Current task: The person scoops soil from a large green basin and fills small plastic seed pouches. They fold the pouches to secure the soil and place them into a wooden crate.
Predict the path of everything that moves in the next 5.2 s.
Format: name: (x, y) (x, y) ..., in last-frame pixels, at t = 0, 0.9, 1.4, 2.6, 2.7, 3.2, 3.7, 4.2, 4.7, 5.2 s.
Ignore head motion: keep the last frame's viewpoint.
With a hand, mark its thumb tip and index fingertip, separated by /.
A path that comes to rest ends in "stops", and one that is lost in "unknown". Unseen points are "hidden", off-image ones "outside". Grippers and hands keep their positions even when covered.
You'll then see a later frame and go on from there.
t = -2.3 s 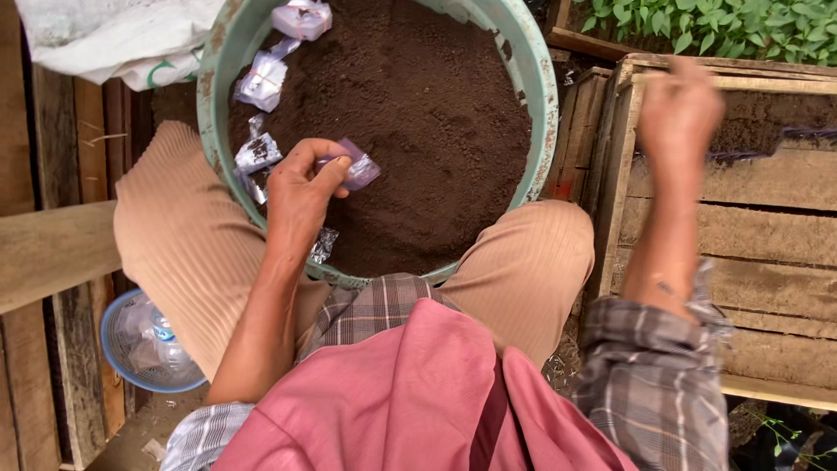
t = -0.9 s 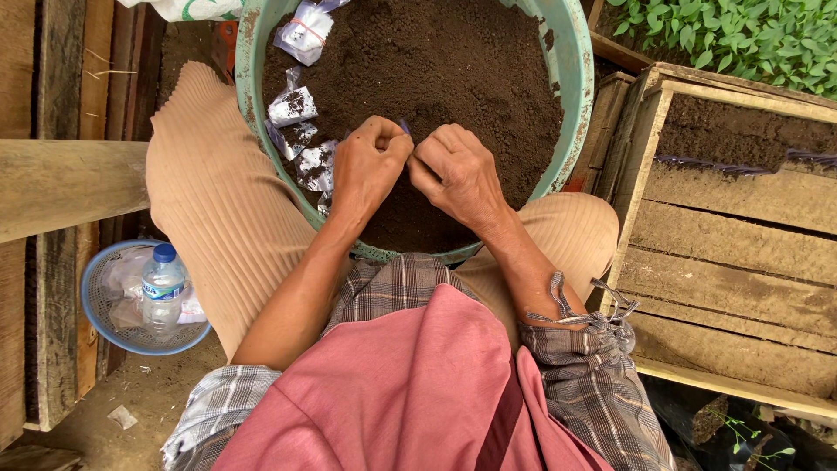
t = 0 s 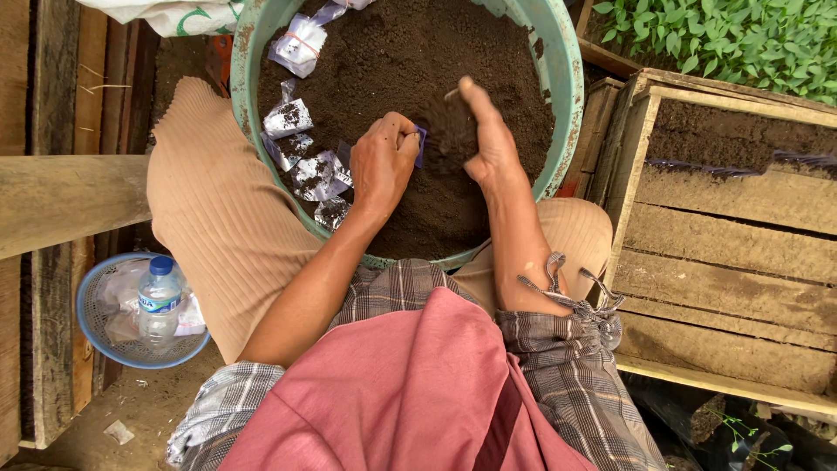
small purple plastic seed pouch: (416, 144) (399, 135) (415, 138) (399, 133) (404, 137) (432, 149) (751, 163) (761, 164) (769, 164) (769, 164)
small purple plastic seed pouch: hidden hidden hidden hidden hidden hidden (333, 174) (375, 127) (439, 135) (420, 141)
left hand: (407, 138)/(408, 138) (403, 151)/(391, 150) (387, 127)/(394, 115) (390, 126)/(394, 117) (397, 131)/(403, 120) (414, 158)/(419, 135) (334, 165)/(331, 156) (366, 131)/(365, 116) (423, 133)/(429, 133) (393, 152)/(382, 127)
right hand: (464, 82)/(454, 97) (394, 103)/(378, 114) (431, 121)/(422, 114) (426, 130)/(414, 116) (425, 136)/(415, 130) (424, 143)/(430, 126) (747, 168)/(757, 153) (762, 173)/(763, 175) (638, 96)/(623, 75) (432, 146)/(440, 157)

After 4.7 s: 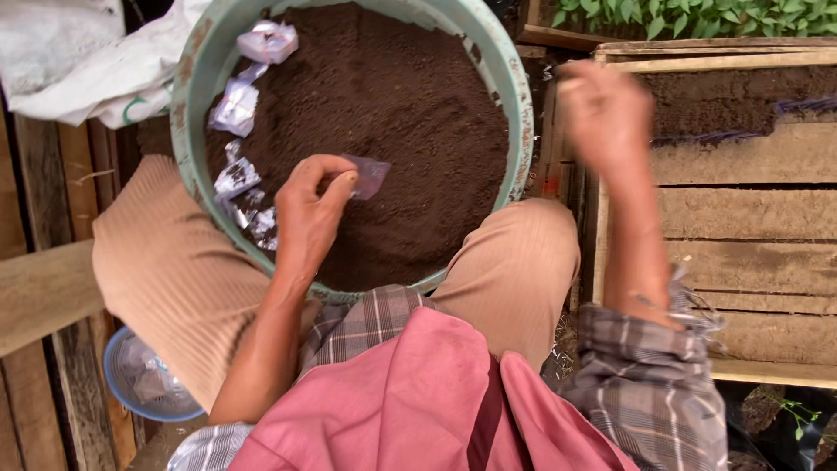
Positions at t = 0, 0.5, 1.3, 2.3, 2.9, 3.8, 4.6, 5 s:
small purple plastic seed pouch: (365, 177) (306, 211) (327, 197) (314, 196) (300, 205) (278, 184) (278, 198) (291, 189)
left hand: (348, 178)/(353, 176) (322, 202)/(306, 180) (342, 175)/(347, 174) (335, 185)/(340, 171) (317, 185)/(317, 163) (293, 171)/(300, 142) (317, 173)/(327, 152) (314, 170)/(323, 155)
right hand: (575, 89)/(558, 70) (352, 192)/(362, 201) (371, 210)/(371, 180) (279, 117)/(285, 135) (350, 173)/(345, 167) (351, 187)/(341, 176) (323, 171)/(308, 165) (367, 191)/(357, 178)

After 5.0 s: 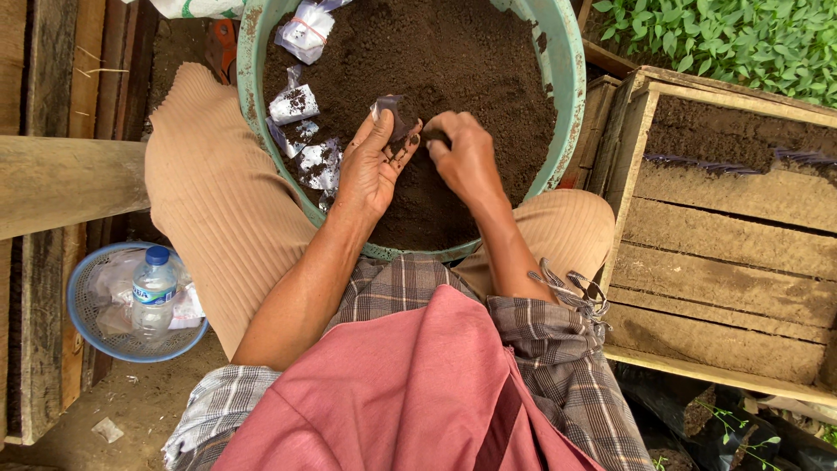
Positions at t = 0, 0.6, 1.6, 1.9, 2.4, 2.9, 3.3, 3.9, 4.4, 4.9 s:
small purple plastic seed pouch: (392, 119) (440, 140) (780, 165) (788, 164) (808, 161) (808, 161) (808, 161) hidden hidden hidden
stack of flat plastic pouches: hidden hidden (317, 139) (333, 130) (390, 129) (407, 145) (424, 163) (408, 180) (416, 179) (423, 173)
left hand: (390, 113)/(392, 103) (430, 148)/(431, 131) (316, 139)/(312, 128) (327, 128)/(330, 117) (376, 124)/(374, 112) (405, 148)/(396, 117) (413, 147)/(416, 147) (396, 164)/(397, 162) (401, 164)/(404, 161) (408, 158)/(409, 155)
right hand: (434, 146)/(428, 131) (420, 142)/(434, 112) (766, 177)/(772, 165) (759, 165)/(758, 161) (628, 114)/(615, 97) (422, 148)/(416, 142) (441, 160)/(434, 151) (508, 215)/(539, 220) (511, 203)/(541, 207) (509, 202)/(539, 204)

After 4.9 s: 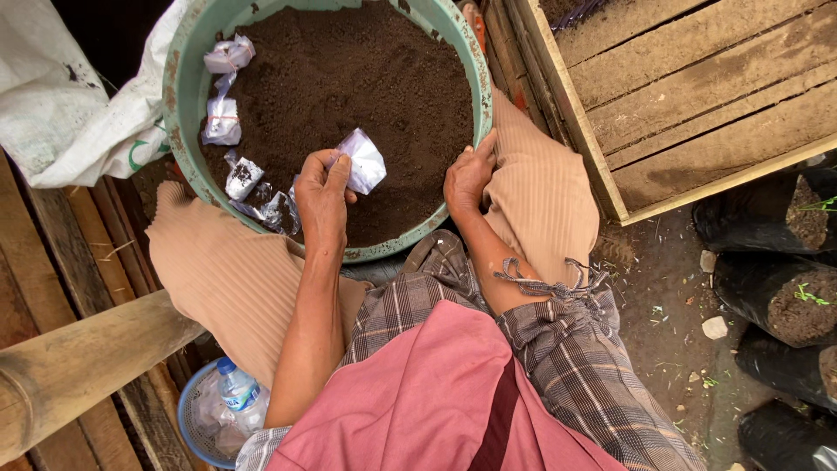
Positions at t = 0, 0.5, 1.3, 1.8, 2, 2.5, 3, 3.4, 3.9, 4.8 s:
stack of flat plastic pouches: (360, 161) (364, 158) (376, 163) (370, 198) (367, 210) (376, 220) (282, 188) (283, 198) (257, 201) (257, 201)
stack of flat plastic pouches: (302, 194) (302, 194) (302, 194) (302, 194) (302, 194) (302, 194) (302, 194) (310, 187) (340, 179) (362, 204)
left hand: (341, 157)/(343, 156) (344, 155)/(344, 155) (361, 160)/(358, 154) (348, 171)/(359, 178) (344, 176)/(362, 184) (354, 182)/(374, 190) (240, 168)/(258, 181) (263, 180)/(255, 181) (322, 163)/(323, 166) (334, 168)/(356, 178)
right hand: (472, 147)/(497, 130) (469, 146)/(496, 128) (414, 110)/(411, 122) (329, 156)/(350, 186) (322, 150)/(354, 167) (339, 176)/(354, 181) (327, 167)/(345, 175) (325, 188)/(334, 182) (359, 154)/(338, 141) (332, 145)/(351, 169)

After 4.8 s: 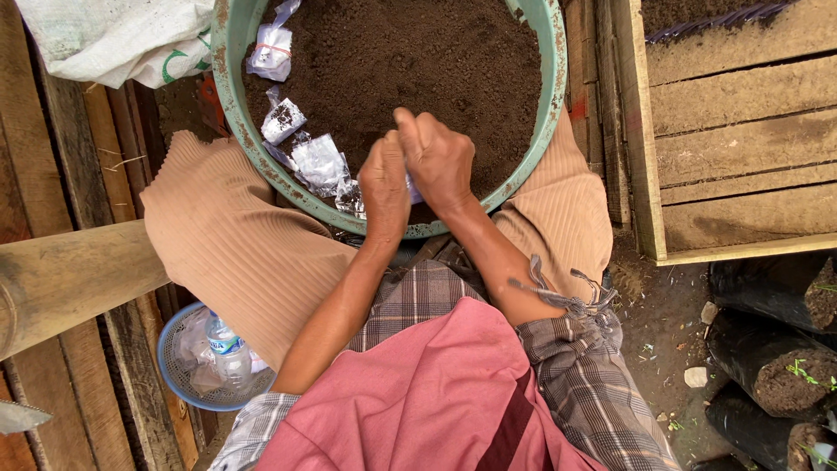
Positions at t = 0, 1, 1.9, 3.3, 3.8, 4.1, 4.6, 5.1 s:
stack of flat plastic pouches: (412, 187) (368, 157) (394, 159) (365, 153) (348, 154) stops
left hand: (390, 141)/(408, 157) (321, 130)/(349, 146) (379, 118)/(388, 130) (357, 155)/(356, 146) (384, 132)/(375, 112) (404, 137)/(405, 134) (389, 140)/(389, 122) (381, 144)/(391, 141)
right hand: (402, 118)/(412, 148) (506, 126)/(507, 115) (399, 140)/(392, 123) (410, 146)/(422, 156) (418, 152)/(426, 157) (421, 148)/(426, 152) (415, 140)/(423, 154) (379, 164)/(396, 165)

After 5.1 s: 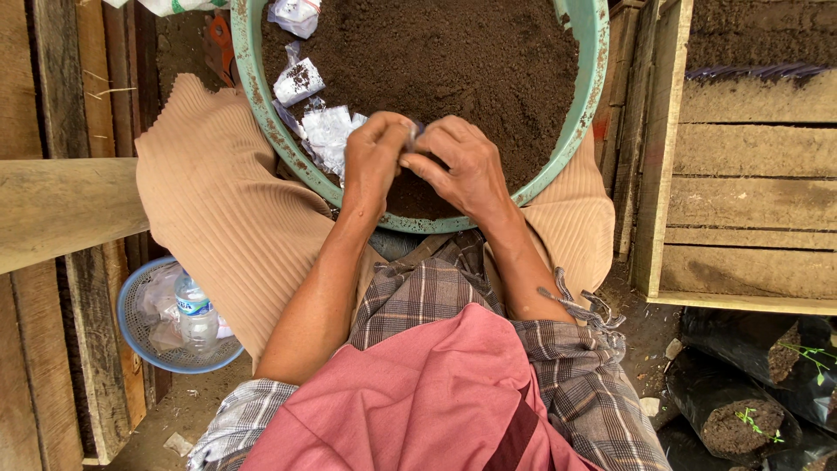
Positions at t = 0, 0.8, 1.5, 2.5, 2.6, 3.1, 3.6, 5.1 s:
small purple plastic seed pouch: (412, 135) (432, 128) (458, 144) (467, 129) (461, 124) (468, 117) (463, 107) (458, 107)
left hand: (402, 129)/(412, 127) (422, 111)/(423, 120) (444, 127)/(445, 134) (461, 122)/(459, 119) (454, 119)/(454, 117) (460, 108)/(461, 111) (452, 129)/(451, 133) (442, 106)/(442, 83)
right hand: (399, 151)/(416, 155) (488, 81)/(470, 81) (570, 88)/(562, 84) (531, 60)/(511, 74) (550, 49)/(544, 49) (542, 48)/(516, 70) outside (501, 78)/(487, 55)

